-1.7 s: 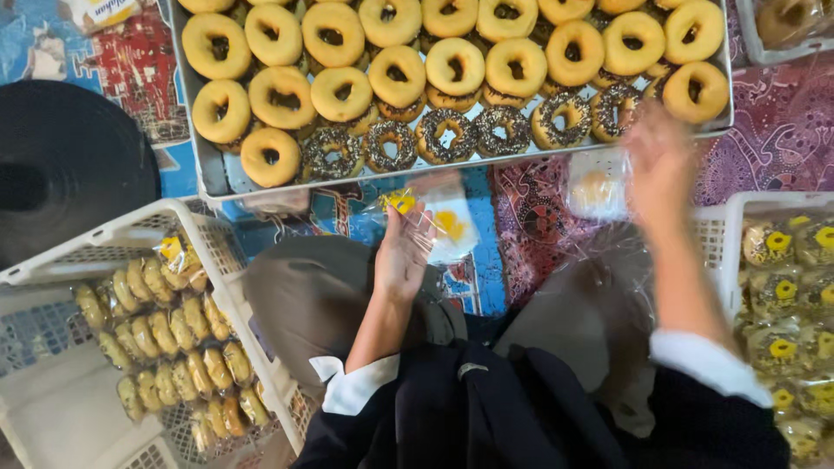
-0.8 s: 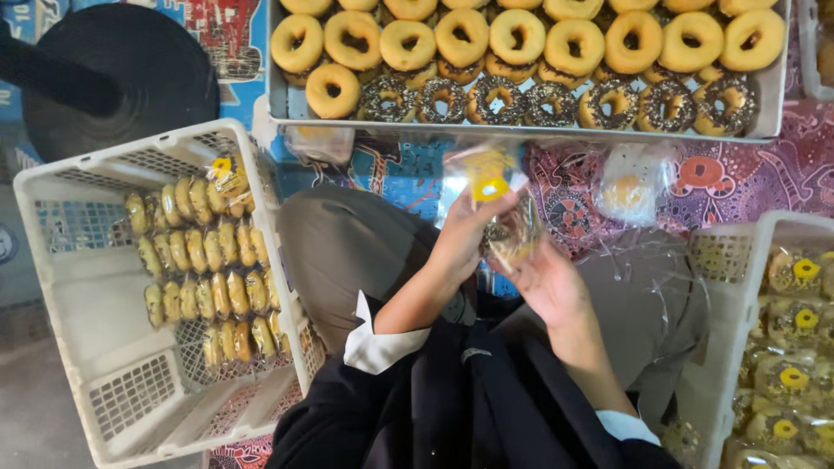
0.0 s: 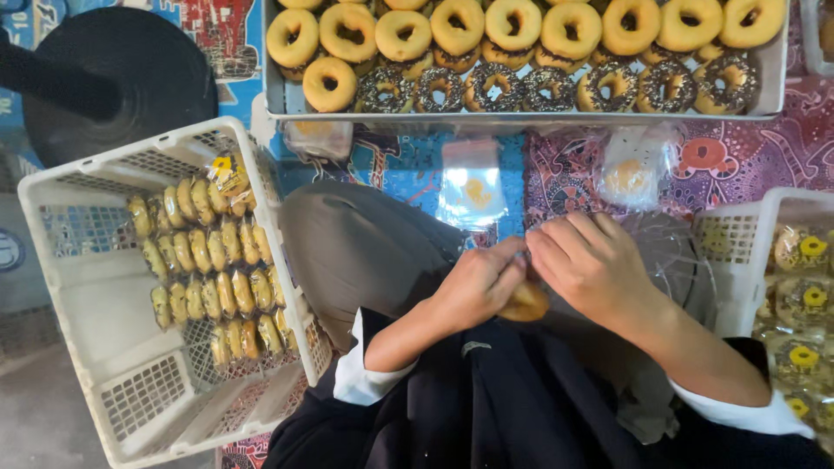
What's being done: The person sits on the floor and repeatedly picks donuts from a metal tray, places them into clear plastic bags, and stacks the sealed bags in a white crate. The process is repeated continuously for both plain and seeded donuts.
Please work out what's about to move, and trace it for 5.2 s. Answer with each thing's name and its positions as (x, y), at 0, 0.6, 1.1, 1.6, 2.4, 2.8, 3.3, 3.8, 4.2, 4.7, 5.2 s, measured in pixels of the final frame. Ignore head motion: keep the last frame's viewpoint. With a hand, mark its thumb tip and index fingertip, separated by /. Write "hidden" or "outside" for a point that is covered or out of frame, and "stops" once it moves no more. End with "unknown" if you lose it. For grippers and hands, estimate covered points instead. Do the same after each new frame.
chocolate sprinkle donut: (524, 301) (480, 274) (450, 256) (384, 253) (537, 173) stops
chocolate sprinkle donut: (330, 83) (330, 83) (330, 83) (330, 83) (330, 83) (324, 87) (430, 211) (459, 184) (504, 256) (433, 239) (380, 226)
clear plastic bag with yellow logo: (524, 294) (482, 272) (450, 255) (385, 256) (537, 173) stops
clear plastic bag with yellow logo: hidden hidden hidden (463, 190) (470, 196) (307, 196) (360, 161) (457, 179) (502, 251) (432, 238) (380, 228)
left hand: (515, 261)/(524, 252) (518, 293)/(535, 287) (421, 227)/(430, 227) (372, 271)/(365, 258) (450, 194)/(428, 149) (281, 180)/(302, 165) (324, 146)/(352, 130) (458, 188)/(462, 169) (487, 222)/(506, 224) (508, 286)/(530, 274) (364, 254)/(365, 256)
right hand: (553, 243)/(548, 229) (628, 226)/(613, 157) (486, 228)/(459, 226) (411, 255)/(413, 245) (459, 186)/(465, 187) (354, 132)/(342, 112) (459, 192)/(430, 184) (480, 213)/(508, 161) (528, 234)/(523, 217) (515, 329)/(502, 295) (422, 239)/(419, 238)

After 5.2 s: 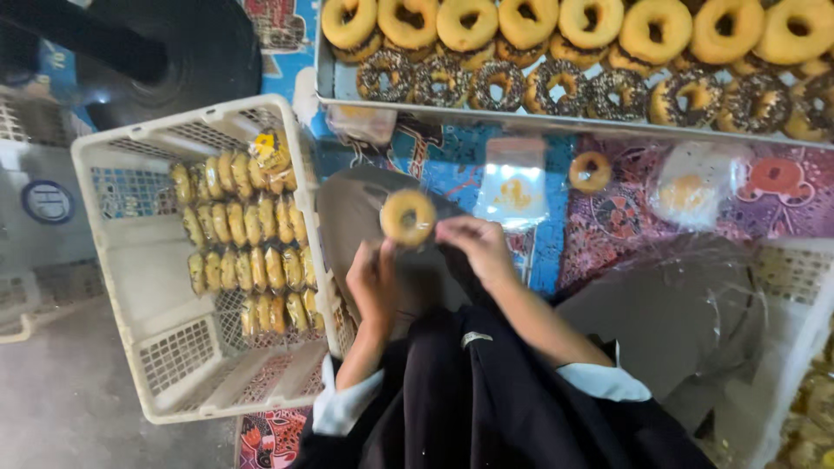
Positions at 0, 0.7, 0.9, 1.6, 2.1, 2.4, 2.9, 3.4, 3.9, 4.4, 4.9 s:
chocolate sprinkle donut: (589, 172) (589, 172) (589, 172) (589, 172) (589, 172) (589, 172) (589, 172) (589, 172) (589, 172) (574, 166) (261, 263)
chocolate sprinkle donut: (408, 216) (600, 158) (600, 158) (600, 158) (600, 158) (600, 158) (600, 158) (600, 158) (600, 158) (585, 162) (267, 268)
chocolate sprinkle donut: (467, 22) (467, 22) (467, 22) (449, 15) (486, 201) (491, 171) (505, 233) (519, 297) (430, 238) (587, 156) (283, 268)
clear plastic bag with yellow logo: (589, 172) (589, 172) (589, 172) (589, 172) (589, 172) (589, 172) (589, 172) (589, 172) (589, 172) (575, 166) (261, 263)
clear plastic bag with yellow logo: (408, 219) (600, 158) (600, 158) (600, 158) (600, 158) (600, 158) (600, 158) (600, 158) (600, 158) (586, 162) (262, 271)
clear plastic bag with yellow logo: (512, 185) (506, 182) (511, 191) (384, 158) (464, 156) (492, 175) (522, 247) (519, 297) (430, 238) (586, 157) (281, 269)
left hand: (390, 242)/(391, 244) (507, 194)/(493, 130) (503, 203)/(487, 138) (342, 133)/(375, 113) (469, 160)/(473, 134) (497, 177)/(495, 156) (525, 252)/(540, 250) (497, 259)/(542, 251) (411, 255)/(401, 244) (583, 173)/(558, 160) (305, 280)/(225, 245)
right hand: (451, 228)/(448, 226) (524, 160)/(517, 144) (493, 165)/(494, 156) (457, 32)/(461, 15) (514, 191)/(492, 177) (513, 217)/(560, 152) (550, 254)/(548, 235) (509, 306)/(509, 286) (452, 237)/(451, 236) (600, 159)/(606, 156) (519, 229)/(512, 199)

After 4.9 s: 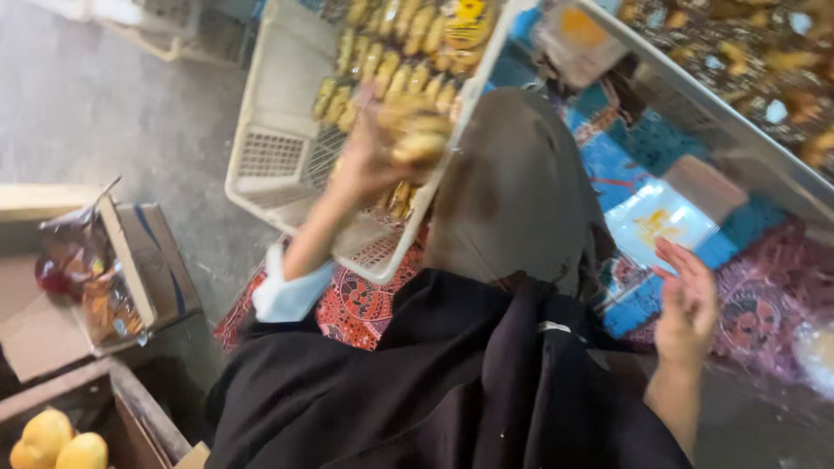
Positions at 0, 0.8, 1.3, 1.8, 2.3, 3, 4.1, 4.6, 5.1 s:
chocolate sprinkle donut: (407, 130) (352, 149) (333, 155) stops
chocolate sprinkle donut: (414, 139) (346, 144) (323, 145) stops
chocolate sprinkle donut: (420, 149) (342, 143) (310, 141) stops
chocolate sprinkle donut: outside outside outside outside (679, 238) (689, 272) (595, 185) (725, 238) (764, 257)
clear plastic bag with yellow logo: (665, 221) (665, 221) (667, 207) (602, 122) (674, 149) (691, 268) (594, 190) (725, 238) (764, 257)
left hand: (425, 173)/(388, 92) (473, 157)/(457, 107) (631, 210)/(680, 144) (593, 93)/(628, 103) (662, 93)/(710, 106) (705, 234)/(712, 217) (568, 199)/(569, 200) (601, 197)/(606, 177) (649, 205)/(668, 143)
right hand: (669, 273)/(677, 239) (810, 387)/outside (649, 181)/(667, 167) (782, 122)/(822, 110) (744, 246)/(725, 187) (753, 268)/(753, 262) (627, 233)/(625, 228) (743, 234)/(770, 243) (619, 244)/(705, 210)

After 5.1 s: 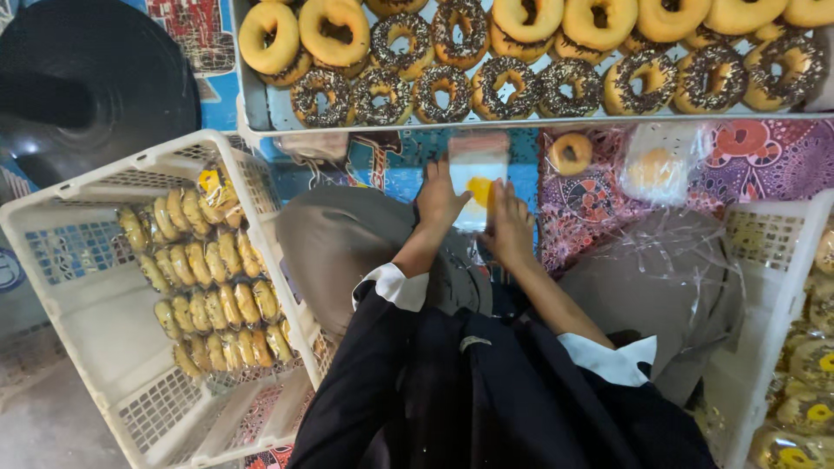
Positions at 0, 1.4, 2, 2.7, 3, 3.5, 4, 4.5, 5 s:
chocolate sprinkle donut: (528, 9) (551, 103) (498, 235) (529, 300) (525, 359) (465, 291) (457, 244) (583, 167) (583, 167)
clear plastic bag with yellow logo: (478, 186) (422, 168) (496, 239) (529, 306) (524, 362) (464, 289) (457, 244) (583, 167) (583, 167)
clear plastic bag with yellow logo: hidden hidden hidden hidden hidden (482, 187) (482, 187) (476, 203) (465, 191)
left hand: (471, 196)/(442, 150) (395, 146)/(434, 131) (485, 220)/(500, 209) (527, 286)/(546, 291) (536, 366)/(561, 359) (436, 283)/(436, 277) (441, 299)/(424, 265) (457, 181)/(464, 142) (441, 176)/(456, 168)
right hand: (478, 238)/(502, 176) (564, 121)/(585, 69) (518, 268)/(523, 222) (565, 319)/(552, 298) (675, 243)/(642, 211) (492, 254)/(476, 250) (481, 245)/(483, 228) (463, 171)/(463, 155) (471, 254)/(466, 220)

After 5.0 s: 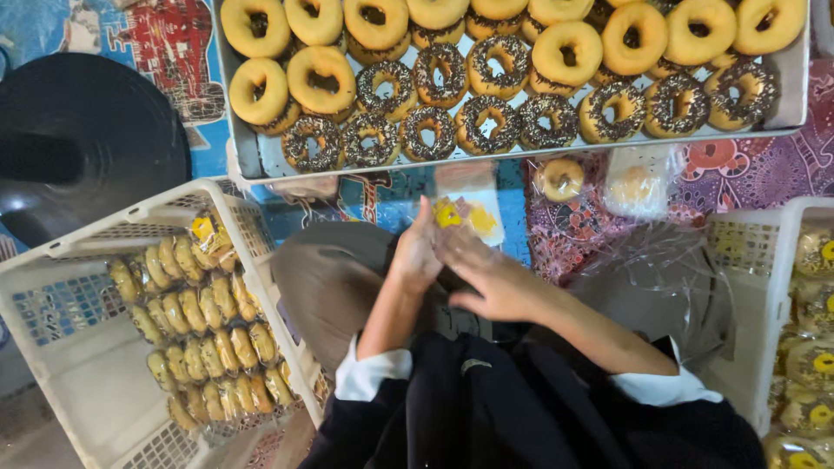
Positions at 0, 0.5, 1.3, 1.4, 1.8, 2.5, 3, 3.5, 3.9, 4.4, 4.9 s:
chocolate sprinkle donut: (560, 179) (560, 179) (560, 179) (560, 179) (560, 179) (560, 179) (560, 179) (560, 179) (570, 178) (479, 239) (279, 423)
chocolate sprinkle donut: hidden hidden hidden hidden hidden hidden hidden hidden hidden (470, 225) (271, 416)
chocolate sprinkle donut: (567, 53) (576, 119) (513, 253) (532, 298) (531, 377) (371, 304) (500, 250) (574, 187) (571, 173) (484, 271) (275, 443)
clear plastic bag with yellow logo: hidden hidden hidden hidden hidden hidden hidden hidden hidden (470, 225) (271, 416)
clear plastic bag with yellow logo: (560, 179) (560, 179) (560, 179) (560, 179) (560, 179) (560, 179) (560, 179) (560, 179) (570, 178) (479, 239) (279, 423)
clear plastic bag with yellow logo: (447, 219) (438, 231) (518, 274) (535, 309) (534, 378) (372, 309) (500, 250) (574, 187) (571, 173) (485, 270) (275, 443)
left hand: (424, 206)/(438, 196) (403, 205)/(432, 190) (513, 282)/(510, 249) (522, 303)/(525, 276) (525, 366)/(534, 362) (353, 351)/(358, 349) (421, 336)/(403, 303) (464, 232)/(449, 178) (531, 203)/(517, 185) (485, 292)/(438, 240) (286, 446)/(222, 434)
right hand: (458, 280)/(450, 247) (583, 152)/(583, 137) (544, 304)/(545, 290) (558, 291)/(553, 280) (591, 298)/(603, 284) (411, 324)/(411, 316) (516, 251)/(520, 234) (462, 205)/(457, 180) (581, 177)/(594, 167) (545, 261)/(516, 236) (524, 242)/(510, 226)

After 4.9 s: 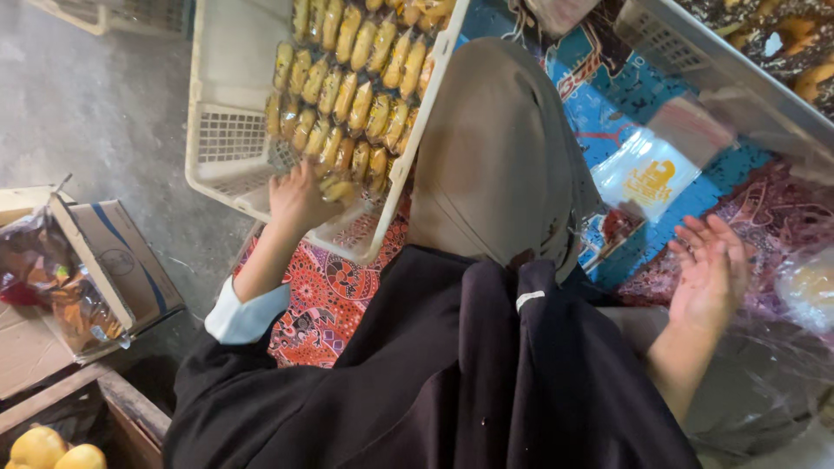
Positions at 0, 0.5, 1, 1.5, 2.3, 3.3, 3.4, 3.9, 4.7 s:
chocolate sprinkle donut: (339, 190) (350, 197) (366, 189) (368, 187) (363, 179) hidden hidden hidden hidden
chocolate sprinkle donut: (338, 199) (349, 208) (369, 203) (373, 203) (376, 194) (385, 205) (385, 205) (385, 205) hidden
clear plastic bag with yellow logo: (339, 190) (350, 197) (366, 189) (368, 187) (363, 179) hidden hidden hidden hidden
clear plastic bag with yellow logo: (338, 199) (349, 208) (369, 203) (373, 203) (376, 194) (385, 205) (385, 205) (385, 205) hidden
left hand: (344, 209)/(309, 153) (351, 210)/(335, 191) (364, 223)/(347, 164) (381, 212)/(347, 156) (371, 216)/(375, 169) (402, 162)/(396, 130) (394, 155)/(371, 118) (400, 174)/(368, 112) (384, 161)/(384, 109)
right hand: (723, 244)/(716, 221) (752, 257)/(740, 237) (766, 260)/(752, 241) (770, 263)/(756, 241) (773, 259)/(760, 240) (771, 260)/(753, 246) (774, 257)/(756, 243) (785, 260)/(766, 243) (779, 259)/(762, 249)

